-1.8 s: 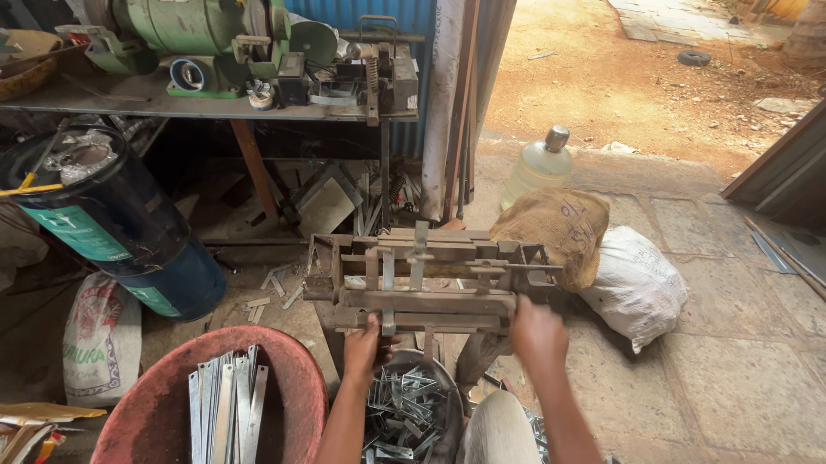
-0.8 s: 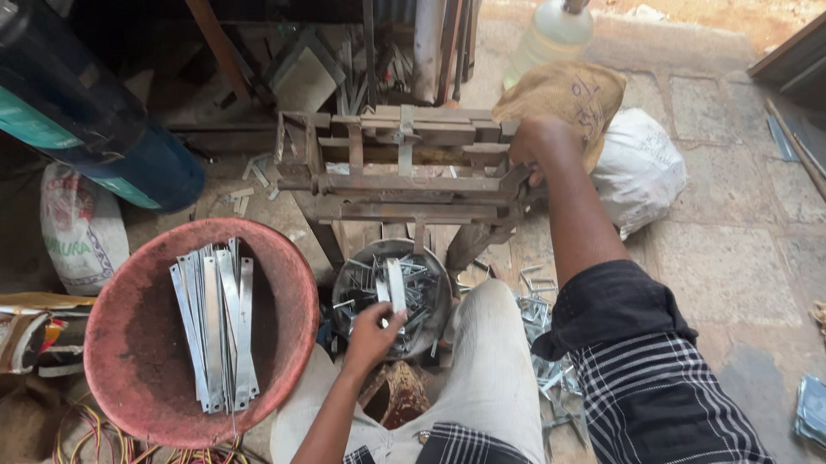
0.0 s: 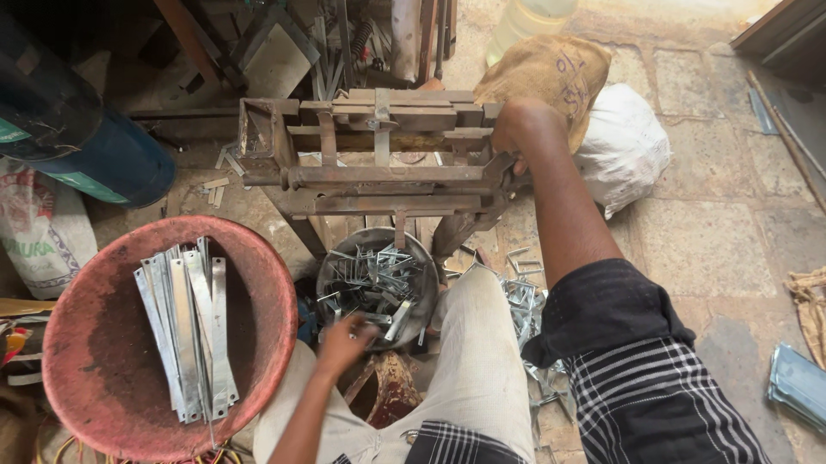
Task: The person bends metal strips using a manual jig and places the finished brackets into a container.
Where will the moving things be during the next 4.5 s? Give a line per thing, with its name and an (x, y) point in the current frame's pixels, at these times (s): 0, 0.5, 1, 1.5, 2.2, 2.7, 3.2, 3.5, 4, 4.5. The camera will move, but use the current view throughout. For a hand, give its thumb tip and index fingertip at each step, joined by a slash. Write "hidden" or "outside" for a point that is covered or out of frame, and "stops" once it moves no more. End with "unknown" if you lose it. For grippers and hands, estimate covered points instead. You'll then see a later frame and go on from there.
metal bending jig lever: (505, 160) (506, 162) (510, 165) (509, 169) (508, 170) (505, 173) (506, 174) (507, 173) (505, 176) (501, 224)
galvanized metal strip: hidden hidden hidden (189, 302) (358, 261) (355, 256) (357, 253) (356, 215) (354, 217) (362, 234)
left hand: (375, 330)/(364, 319) (212, 341)/(180, 348) (209, 350)/(199, 358) (211, 338)/(208, 333) (361, 293)/(364, 284) (357, 291)/(359, 282) (359, 271)/(369, 270) (359, 226)/(369, 229) (356, 225)/(366, 225) (323, 243)/(327, 240)
right hand: (505, 146)/(511, 159) (504, 147)/(513, 157) (506, 149)/(517, 158) (508, 152)/(518, 162) (509, 148)/(517, 157) (508, 150)/(515, 158) (511, 151)/(518, 161) (514, 151)/(518, 157) (512, 160)/(515, 157) (494, 244)/(506, 230)

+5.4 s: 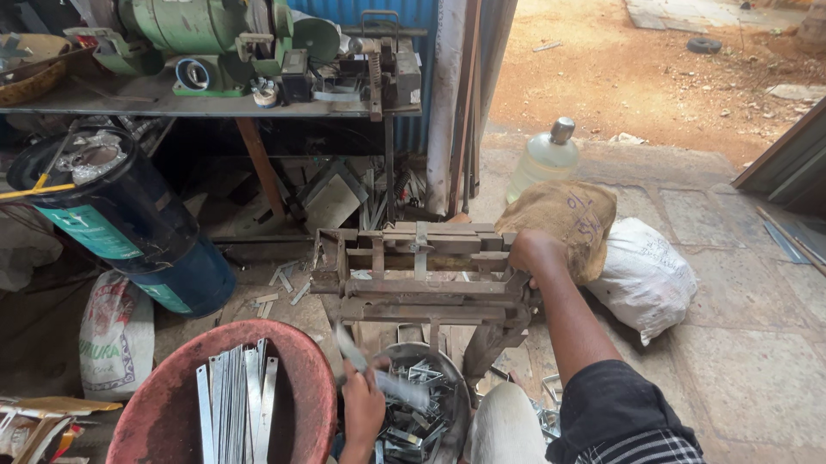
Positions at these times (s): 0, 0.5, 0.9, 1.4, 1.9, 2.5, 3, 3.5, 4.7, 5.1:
metal bending jig lever: (520, 277) (520, 277) (522, 276) (520, 277) (518, 278) (516, 318) (523, 275) stops
galvanized metal strip: (368, 370) (391, 352) (387, 309) (389, 294) (391, 291) (393, 293) (395, 282) (393, 409) hidden hidden
left hand: (372, 368)/(363, 361) (392, 362)/(405, 372) (390, 333)/(393, 336) (391, 318)/(394, 323) (392, 314)/(395, 325) (369, 314)/(380, 325) (394, 301)/(400, 307) (390, 427)/(384, 420) (262, 432)/(227, 434) (243, 439)/(231, 444)
right hand: (523, 258)/(529, 267) (522, 258)/(527, 263) (523, 259)/(528, 267) (523, 259)/(529, 268) (521, 259)/(529, 268) (513, 335)/(521, 326) (520, 260)/(528, 267) stops

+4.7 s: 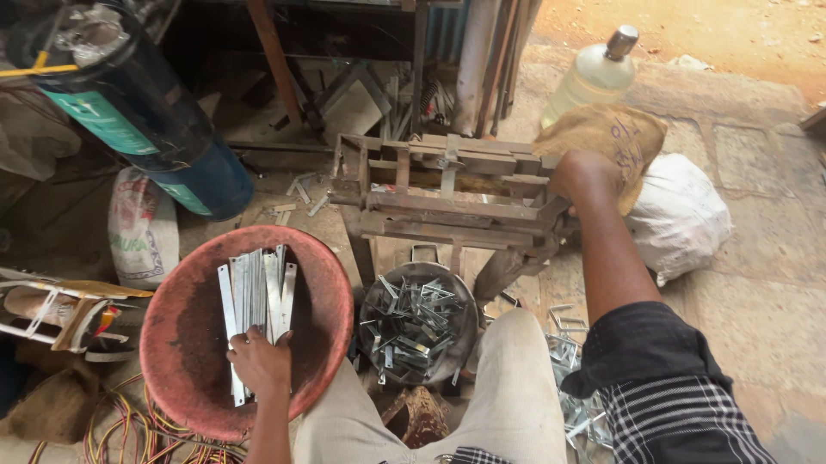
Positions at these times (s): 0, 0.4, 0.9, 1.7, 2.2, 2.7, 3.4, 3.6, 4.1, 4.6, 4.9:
metal bending jig lever: (556, 206) (557, 207) (559, 210) (556, 210) (556, 208) (553, 212) (565, 225) (557, 212) stops
galvanized metal strip: hidden hidden (257, 304) (406, 279) (416, 239) (413, 238) (419, 221) (418, 216) (397, 275) (418, 222) (417, 207)
left hand: (286, 334)/(253, 332) (268, 338)/(257, 342) (264, 336)/(258, 342) (405, 299)/(412, 299) (419, 238)/(427, 248) (416, 237)/(422, 247) (413, 248)/(406, 226) (432, 245)/(415, 232) (397, 294)/(408, 289) (414, 243)/(419, 254) (414, 234)/(416, 245)
right hand: (562, 185)/(569, 195) (565, 182)/(571, 194) (566, 185)/(572, 175) (564, 189)/(570, 178) (564, 188)/(568, 180) (562, 190)/(563, 182) (557, 223)/(563, 223) (559, 191)/(563, 202) (568, 187)/(574, 197) stops

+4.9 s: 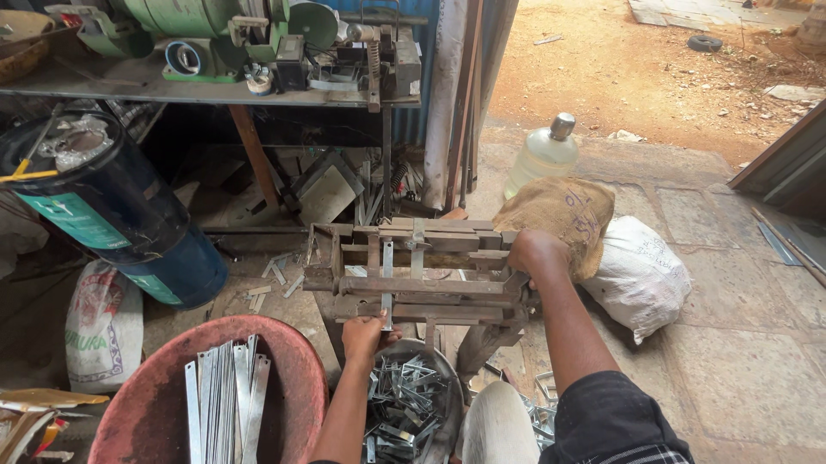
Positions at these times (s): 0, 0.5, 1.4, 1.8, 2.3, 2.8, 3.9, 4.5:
metal bending jig lever: (519, 277) (516, 319) (519, 273) (517, 274) stops
galvanized metal strip: (387, 285) (390, 291) (384, 391) (388, 384) (428, 412) stops
galvanized metal strip: hidden hidden hidden hidden hidden hidden (225, 403) (377, 363)
left hand: (386, 312)/(388, 323) (362, 313)/(368, 324) (384, 416)/(379, 414) (397, 410)/(393, 398) (363, 423)/(359, 407) (245, 442)/(216, 454) (247, 428)/(247, 427) (377, 378)/(390, 383)
right hand: (522, 259)/(527, 268) (514, 338)/(525, 327) (524, 254)/(529, 263) (522, 253)/(527, 262) (521, 256)/(530, 267) (518, 258)/(527, 264) (525, 260)/(529, 249) (520, 259)/(525, 250)

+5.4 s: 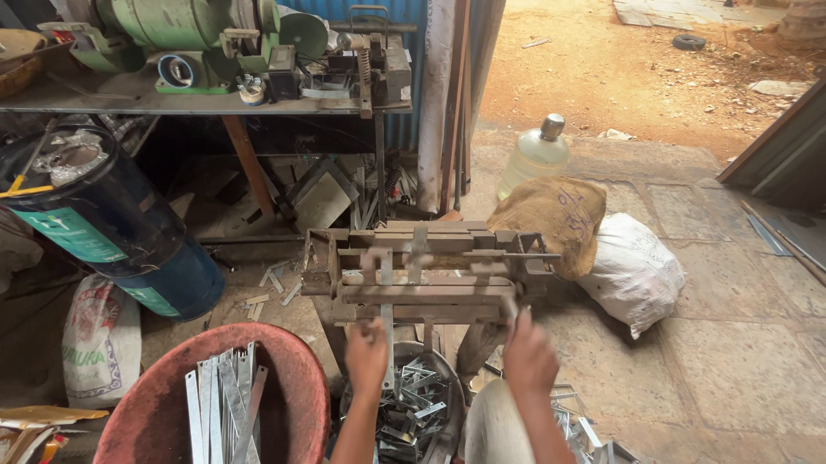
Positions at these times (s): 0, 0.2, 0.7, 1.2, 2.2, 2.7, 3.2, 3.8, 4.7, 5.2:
metal bending jig lever: (511, 312) (510, 320) (520, 281) (521, 272) (519, 273) (516, 274) (512, 277) (513, 278) (519, 311) (519, 270)
galvanized metal strip: (387, 325) (380, 330) (380, 330) (380, 330) (386, 315) (381, 348) (384, 352) (387, 288) (385, 291) (380, 339)
left hand: (378, 317)/(374, 320) (388, 363)/(395, 356) outside outside/(443, 419) (393, 335)/(391, 317) (387, 370)/(398, 370) (385, 374)/(397, 385) (388, 312)/(389, 328) (369, 311)/(374, 305) (374, 365)/(374, 370)
right hand: (512, 323)/(526, 314) (506, 339)/(515, 332) (525, 268)/(532, 275) (516, 258)/(527, 270) (522, 253)/(528, 263) (520, 252)/(523, 253) (515, 257)/(519, 246) (515, 259)/(520, 252) (511, 316)/(522, 312) (523, 252)/(528, 261)

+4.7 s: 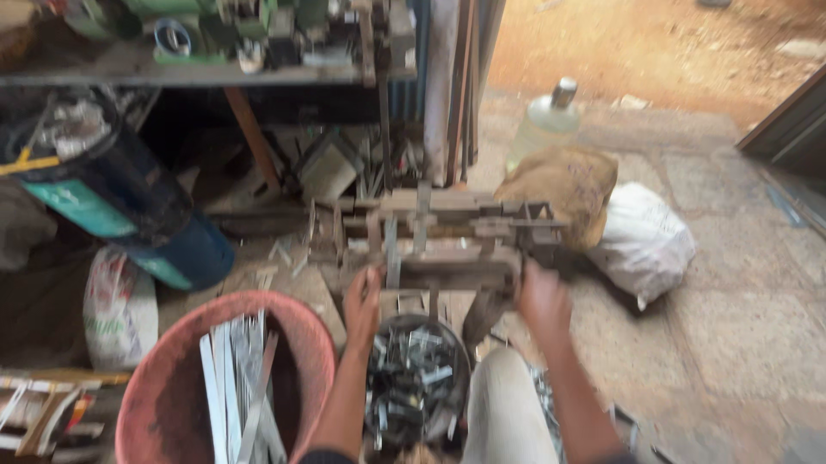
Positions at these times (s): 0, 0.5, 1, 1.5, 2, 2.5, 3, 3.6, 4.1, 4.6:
metal bending jig lever: (527, 273) (528, 231) (522, 232) (524, 236) (523, 237) (525, 237) (523, 239) (521, 240) (521, 244) (520, 278)
galvanized metal strip: (391, 254) (387, 301) (400, 328) hidden hidden hidden hidden hidden hidden hidden
galvanized metal strip: (258, 397) (258, 397) (258, 397) (258, 397) (246, 379) (389, 321) (386, 314) (396, 289) (395, 280) (398, 288)
left hand: (375, 273)/(380, 268) (381, 326)/(382, 331) (406, 359)/(395, 344) (347, 380)/(341, 371) (245, 412)/(240, 413) (393, 349)/(399, 352) (389, 352)/(393, 355) (399, 298)/(410, 307) (398, 282)/(406, 288) (372, 299)/(372, 292)
right hand: (519, 279)/(530, 274) (532, 214)/(537, 222) (526, 214)/(533, 225) (530, 216)/(537, 226) (527, 216)/(534, 228) (531, 213)/(536, 221) (528, 215)/(532, 225) (527, 217)/(531, 212) (526, 221)/(528, 216) (518, 296)/(527, 288)

